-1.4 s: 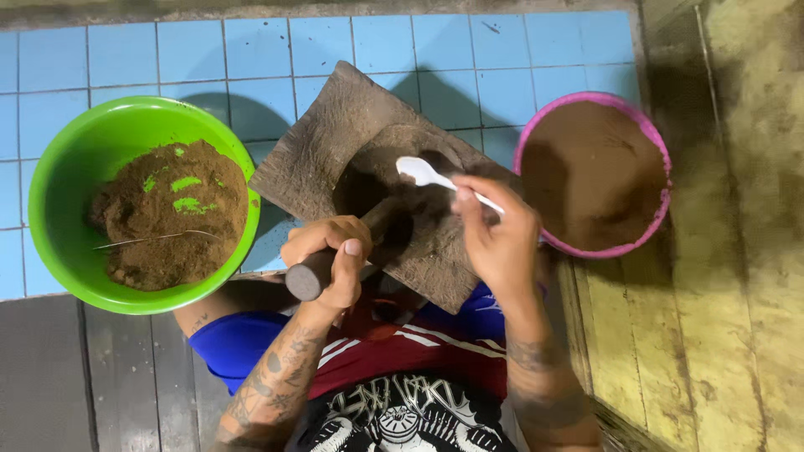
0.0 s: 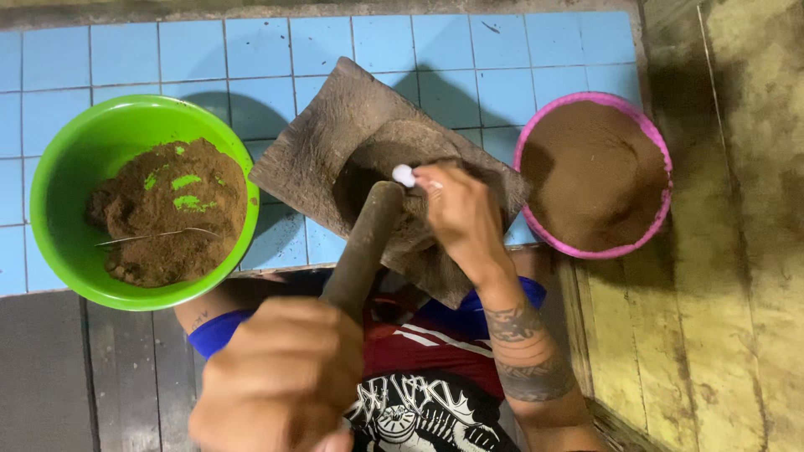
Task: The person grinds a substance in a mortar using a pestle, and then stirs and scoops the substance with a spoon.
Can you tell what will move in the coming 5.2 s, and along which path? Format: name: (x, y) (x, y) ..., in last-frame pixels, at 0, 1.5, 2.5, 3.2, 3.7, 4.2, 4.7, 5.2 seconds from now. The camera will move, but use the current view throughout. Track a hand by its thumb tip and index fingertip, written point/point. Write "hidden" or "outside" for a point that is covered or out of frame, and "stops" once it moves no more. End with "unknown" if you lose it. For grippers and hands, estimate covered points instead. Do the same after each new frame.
dark wooden pestle: (347, 286) (320, 308) (378, 250) (371, 255) (332, 307) (366, 254) (371, 242) (342, 288)
white plastic spoon: (415, 178) (414, 169) (418, 168) (425, 166) (423, 160) (421, 180) (437, 161) (440, 154)
left hand: (357, 450)/(329, 428) outside (408, 260)/(389, 282) (397, 271)/(381, 288) outside (397, 273)/(386, 300) (410, 281)/(400, 304) (339, 428)/outside
right hand: (428, 185)/(415, 175) (426, 183)/(412, 169) (426, 176)/(413, 171) (432, 176)/(424, 170) (440, 181)/(420, 167) (445, 201)/(416, 188) (451, 168)/(436, 159) (451, 172)/(439, 158)

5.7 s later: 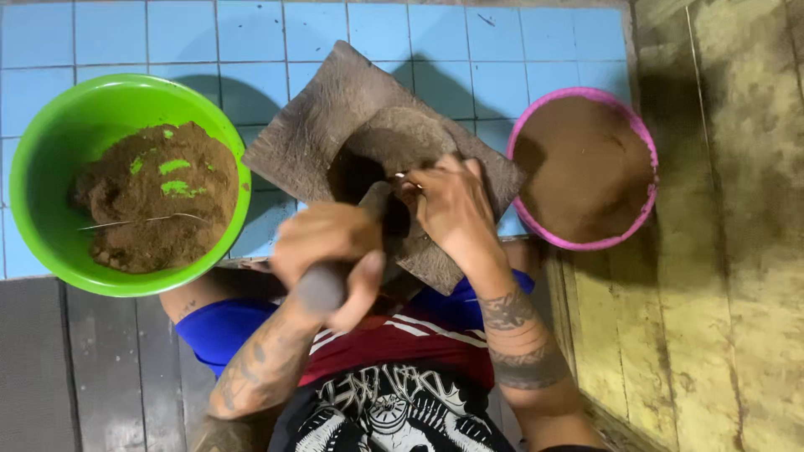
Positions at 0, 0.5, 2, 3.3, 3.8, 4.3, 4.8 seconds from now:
dark wooden pestle: (354, 234) (382, 224) (371, 215) (382, 209) (346, 244) (350, 241) (365, 213)
white plastic spoon: (404, 178) (431, 152) (427, 157) (449, 154) (437, 146) (397, 168) (440, 173)
left hand: (381, 256)/(362, 276) (415, 232)/(393, 254) (406, 214)/(390, 240) (413, 220)/(394, 240) (398, 321)/(358, 334) (371, 313)/(338, 338) (400, 212)/(388, 228)
right hand: (436, 193)/(409, 180) (448, 160)/(428, 154) (449, 179)/(418, 163) (464, 158)/(456, 159) (441, 154)/(433, 150) (421, 182)/(403, 171) (444, 164)/(446, 171)

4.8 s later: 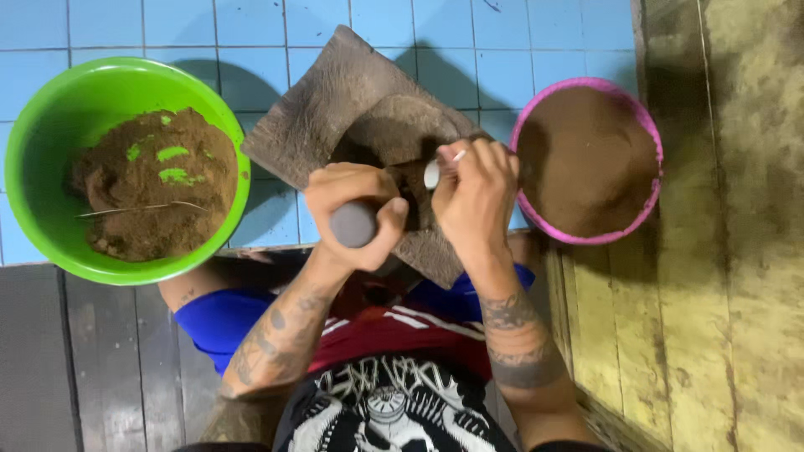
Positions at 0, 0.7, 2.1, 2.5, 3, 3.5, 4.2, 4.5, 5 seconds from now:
dark wooden pestle: (364, 207) (379, 213) (349, 203) (349, 226) (346, 236) (361, 223) (344, 206) (332, 225) (351, 224)
white plastic spoon: (441, 167) (422, 154) (422, 153) (439, 151) (424, 158) (415, 157) (431, 157) (438, 156) (403, 164)
left hand: (400, 206)/(388, 223) (411, 217)/(392, 243) (385, 191)/(373, 215) (386, 294)/(355, 314) (366, 286)/(346, 304) (392, 227)/(378, 252) (378, 200)/(366, 229) (352, 289)/(331, 307) (390, 270)/(364, 301)
right hand: (445, 158)/(447, 165) (440, 169)/(421, 160) (439, 165)/(419, 160) (449, 150)/(438, 155) (440, 169)/(421, 163) (438, 181)/(408, 165) (420, 171)/(422, 183) (449, 147)/(446, 156) (427, 181)/(408, 172)

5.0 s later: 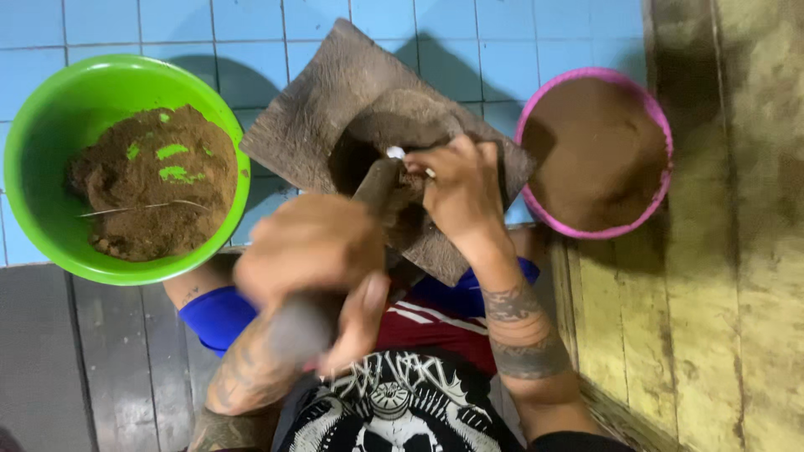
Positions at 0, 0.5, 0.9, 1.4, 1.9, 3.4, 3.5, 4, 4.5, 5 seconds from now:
dark wooden pestle: (352, 226) (370, 210) (355, 218) (323, 259) (350, 204) (367, 232) (367, 233) (341, 203) (327, 179) (319, 186)
white plastic spoon: (406, 159) (444, 172) (445, 151) (417, 153) (419, 179) (387, 147) (393, 153) (421, 188) (424, 190) (435, 177)
left hand: (392, 274)/(365, 304) (408, 204)/(386, 231) (387, 228)/(370, 254) (352, 314)/(335, 349) (383, 194)/(372, 221) (400, 262)/(380, 280) (400, 263)/(379, 280) (358, 194)/(353, 219) (325, 156)/(326, 184) (324, 167)/(321, 194)
right hand: (430, 176)/(411, 167) (449, 153)/(452, 163) (452, 151)/(447, 151) (434, 166)/(415, 159) (410, 171)/(423, 183) (396, 144)/(370, 162) (415, 140)/(386, 159) (429, 197)/(421, 199) (437, 185)/(421, 195) (449, 168)/(437, 171)

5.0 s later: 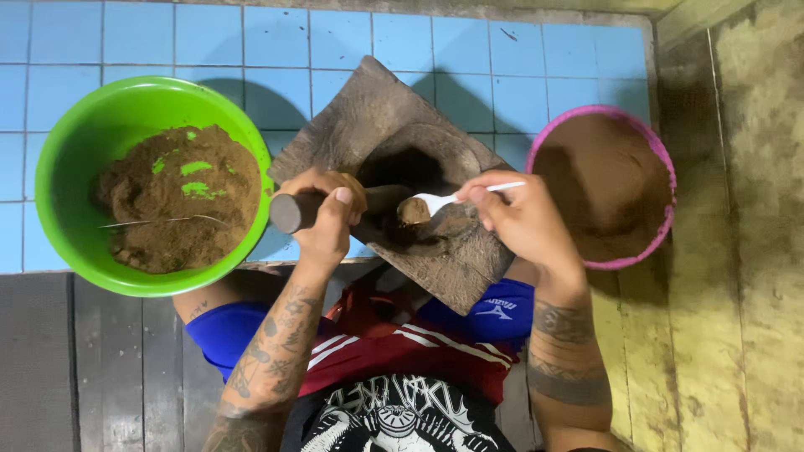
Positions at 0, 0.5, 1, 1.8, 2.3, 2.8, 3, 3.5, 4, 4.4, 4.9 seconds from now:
dark wooden pestle: (345, 203) (347, 203) (348, 203) (347, 203) (342, 206) (356, 194) (346, 206) (333, 259) (357, 250) (361, 230) (364, 225)
white plastic spoon: (455, 198) (467, 189) (446, 193) (445, 191) (450, 177) (430, 227) (417, 217) (413, 197) (434, 201) (452, 219) (453, 209)
left hand: (352, 186)/(347, 211) (347, 188)/(344, 212) (348, 186)/(344, 210) (346, 189)/(343, 211) (340, 195)/(339, 216) (356, 164)/(354, 192) (348, 195)/(350, 219) (339, 262)/(336, 283) (373, 245)/(367, 272) (370, 207)/(372, 229) (367, 208)/(368, 234)
right hand: (468, 190)/(456, 193) (497, 200)/(480, 194) (465, 201)/(453, 195) (462, 201)/(446, 198) (464, 207)/(446, 194) (429, 221)/(427, 224) (422, 218)/(417, 227) (411, 192)/(408, 196) (442, 215)/(429, 209) (461, 240)/(449, 232) (466, 228)/(456, 210)

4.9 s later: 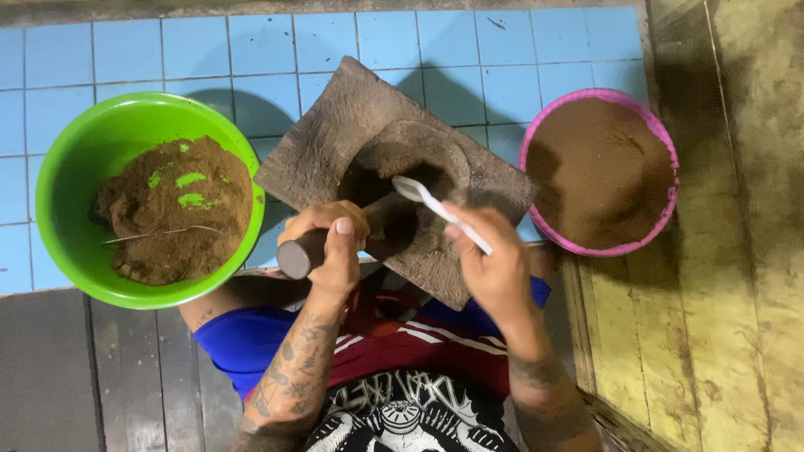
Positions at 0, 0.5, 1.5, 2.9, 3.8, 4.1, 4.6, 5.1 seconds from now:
dark wooden pestle: (347, 231) (360, 281) (378, 229) (387, 233) (343, 279) (380, 240) (356, 273) (348, 239)
white plastic spoon: (438, 208) (432, 157) (427, 161) (433, 168) (417, 180) (424, 172) (435, 162) (382, 187)
left hand: (348, 214)/(353, 240) (377, 333)/(359, 344) (413, 222)/(402, 246) (423, 237)/(404, 257) (375, 332)/(355, 347) (412, 237)/(394, 261) (385, 297)/(373, 316) (370, 234)/(358, 260)
right hand: (453, 227)/(442, 210) (457, 194)/(425, 171) (446, 168)/(428, 161) (461, 177)/(433, 177) (448, 191)/(420, 181) (438, 179)/(420, 174) (445, 165)/(430, 162) (395, 185)/(382, 187)

